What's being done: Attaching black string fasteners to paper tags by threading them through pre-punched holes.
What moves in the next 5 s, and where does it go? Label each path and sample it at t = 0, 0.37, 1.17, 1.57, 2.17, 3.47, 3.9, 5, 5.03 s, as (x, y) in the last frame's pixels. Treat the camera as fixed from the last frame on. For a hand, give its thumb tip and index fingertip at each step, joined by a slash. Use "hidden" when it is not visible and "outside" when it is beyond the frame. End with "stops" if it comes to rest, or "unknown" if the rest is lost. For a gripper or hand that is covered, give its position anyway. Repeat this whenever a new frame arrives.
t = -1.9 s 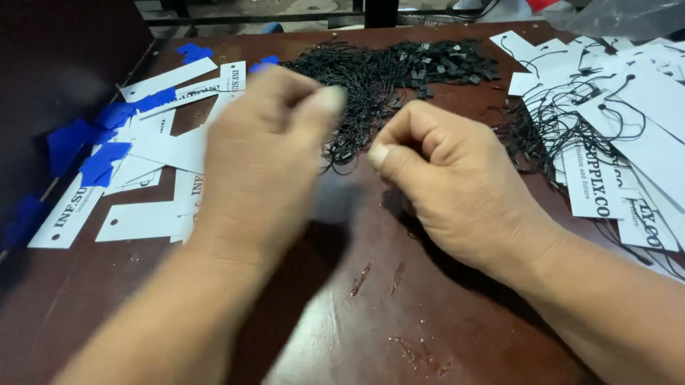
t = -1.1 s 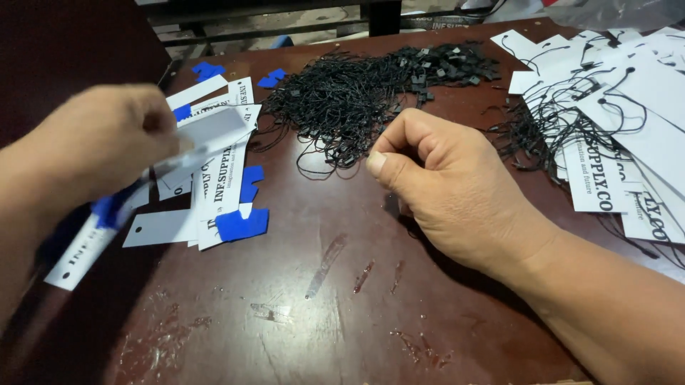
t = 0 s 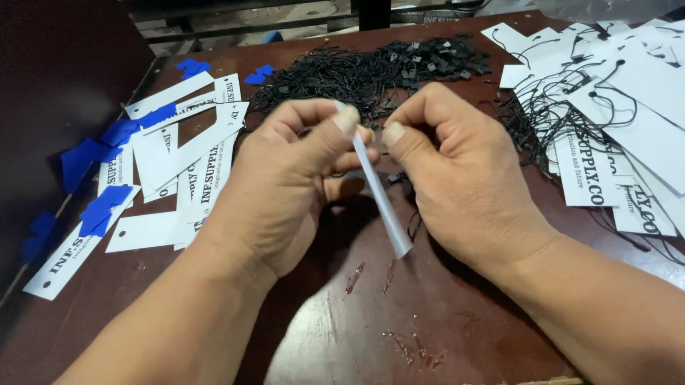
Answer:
white paper tag: (375, 187) (367, 201) (385, 207) (380, 210) (487, 123) (626, 136) stops
black string fastener: (398, 179) (399, 179) (373, 162) (379, 151) (477, 58) hidden hidden hidden hidden
black string fastener: hidden hidden hidden hidden hidden hidden (360, 127) (383, 133) (384, 133)
left hand: (353, 113)/(336, 108) (381, 131)/(386, 134) (353, 139)/(358, 149) (366, 138)/(364, 148) (325, 139)/(329, 159) (331, 137)/(331, 127) (336, 140)/(338, 131) (379, 154)/(390, 146) (377, 152)/(387, 152)
right hand: (387, 131)/(389, 149) (391, 135)/(393, 155) (375, 161)/(365, 162) (388, 150)/(368, 157) (510, 67)/(509, 87) (379, 123)/(375, 116) (366, 125)/(383, 126) (395, 112)/(401, 91) (405, 100)/(413, 79)

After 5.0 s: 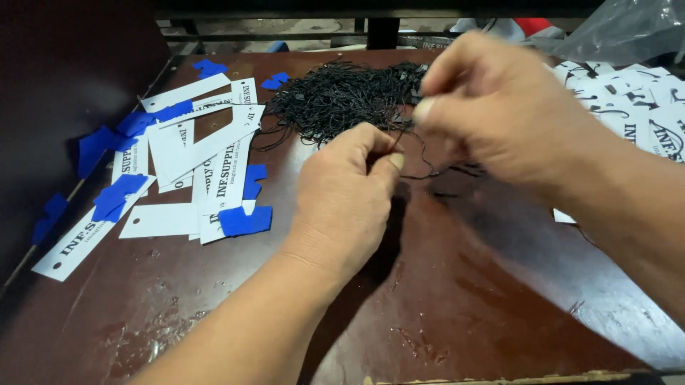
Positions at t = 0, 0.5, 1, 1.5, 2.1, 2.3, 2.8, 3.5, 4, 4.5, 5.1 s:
white paper tag: (184, 92) (184, 92) (184, 92) (184, 92) (184, 92) (184, 92) (184, 92) (214, 93) (218, 72) (305, 98) (428, 192)
black string fastener: (400, 139) (488, 88) (450, 122) (402, 165) (421, 215) (433, 208) (438, 214) (438, 213) (436, 214) (436, 218) (447, 215)
left hand: (393, 156)/(401, 156) (374, 146)/(383, 152) (371, 136)/(376, 155) (403, 167)/(393, 190) (395, 155)/(398, 172) (355, 131)/(359, 116) (184, 120)/(164, 102) (205, 114)/(159, 128) (213, 66)/(203, 60) (307, 75)/(297, 78) (425, 148)/(443, 140)
right hand: (422, 110)/(430, 92) (653, 7)/(638, 16) (584, 73)/(557, 82) (410, 149)/(394, 149) (415, 155)/(416, 171) (435, 144)/(434, 158) (429, 154)/(433, 170) (424, 153)/(429, 168) (426, 154)/(429, 168) (431, 158)/(431, 173) (445, 144)/(444, 151)

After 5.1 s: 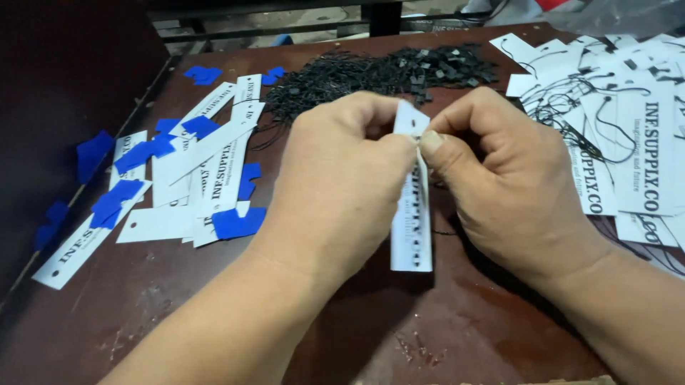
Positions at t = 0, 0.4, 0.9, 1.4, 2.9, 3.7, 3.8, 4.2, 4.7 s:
white paper tag: (410, 192) (419, 206) (422, 210) (451, 206) outside (605, 162) hidden hidden hidden
black string fastener: (439, 214) (440, 210) (448, 220) (421, 130) hidden hidden hidden hidden hidden
black string fastener: hidden hidden hidden hidden hidden (352, 157) (366, 139) (370, 80) (439, 40)
left hand: (407, 146)/(429, 136) (420, 153)/(441, 153) (413, 146)/(418, 147) (409, 127)/(401, 141) (195, 160)/(164, 149) (321, 150)/(312, 145) (325, 144)/(314, 135) (383, 114)/(394, 63) (328, 104)/(334, 117)
right hand: (434, 138)/(434, 146) (433, 144)/(428, 156) (417, 145)/(419, 162) (433, 138)/(431, 169) (667, 32)/outside (358, 144)/(368, 145) (385, 116)/(382, 127) (393, 74)/(382, 91) (593, 6)/outside

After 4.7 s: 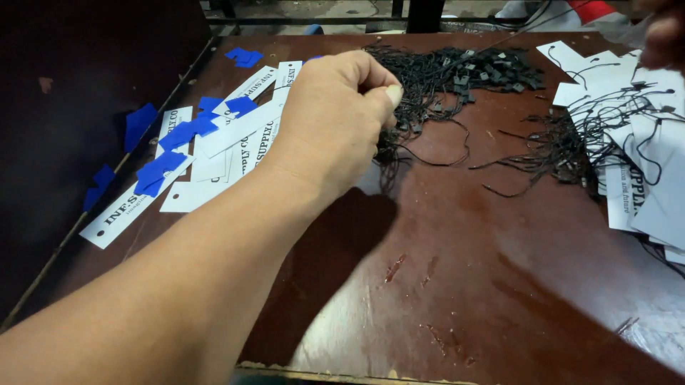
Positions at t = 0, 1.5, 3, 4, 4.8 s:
white paper tag: (242, 128) (273, 118) (483, 212) (476, 207) (616, 143)
black string fastener: (503, 41) (434, 190) (442, 176) (430, 135) (539, 83)
left hand: (390, 95)/(396, 109) (282, 118)/(256, 123) (442, 145)/(442, 161) (362, 127)/(358, 134) (329, 113)/(321, 116)
right hand: (668, 19)/(631, 8) (442, 163)/(444, 181) (448, 149)/(447, 171) (454, 164)/(444, 159) (595, 84)/(595, 71)

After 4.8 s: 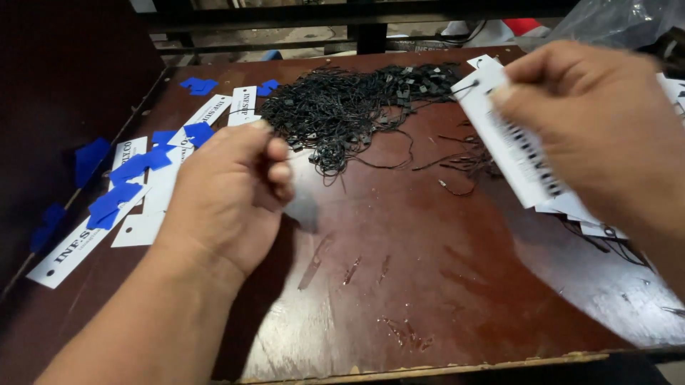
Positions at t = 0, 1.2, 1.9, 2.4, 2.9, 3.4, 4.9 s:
black string fastener: hidden (402, 122) (402, 104) (449, 69) (365, 172) (376, 194) (364, 168)
left hand: (272, 131)/(264, 134) (322, 144)/(318, 142) (363, 140)/(363, 98) (361, 112)/(368, 119) (374, 122)/(372, 112) (281, 151)/(256, 143) (346, 152)/(353, 148)
right hand: (498, 90)/(497, 79) (403, 107)/(418, 113) (427, 94)/(425, 89) (580, 25)/(583, 30) (374, 150)/(360, 141) (361, 154)/(369, 172) (372, 159)/(372, 171)

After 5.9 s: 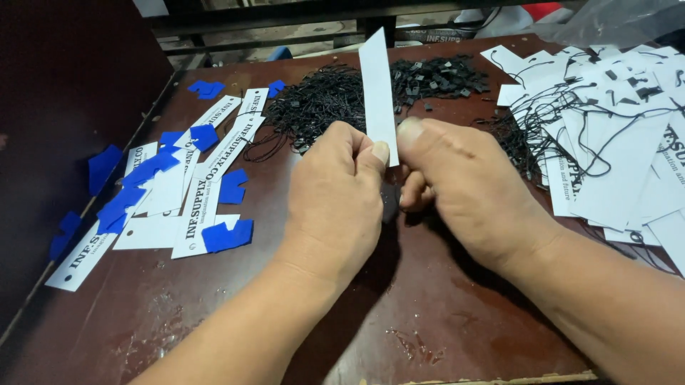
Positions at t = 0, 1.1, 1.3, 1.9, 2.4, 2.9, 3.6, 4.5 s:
white paper tag: (379, 98) (594, 121) hidden hidden hidden hidden hidden hidden
black string fastener: hidden hidden hidden (408, 126) (402, 102) (453, 80) hidden (409, 179)
left hand: (374, 146)/(371, 168) (273, 153)/(268, 144) (350, 161)/(347, 146) (360, 173)/(350, 168) (370, 159)/(347, 106) (451, 94)/(441, 63) (331, 121)/(347, 106) (177, 185)/(149, 188)
right hand: (402, 128)/(385, 168) (529, 56)/(520, 56) (432, 105)/(415, 104) (412, 113)/(418, 119) (419, 81)/(426, 96) (443, 49)/(453, 65) (505, 59)/(503, 41) (399, 140)/(402, 156)

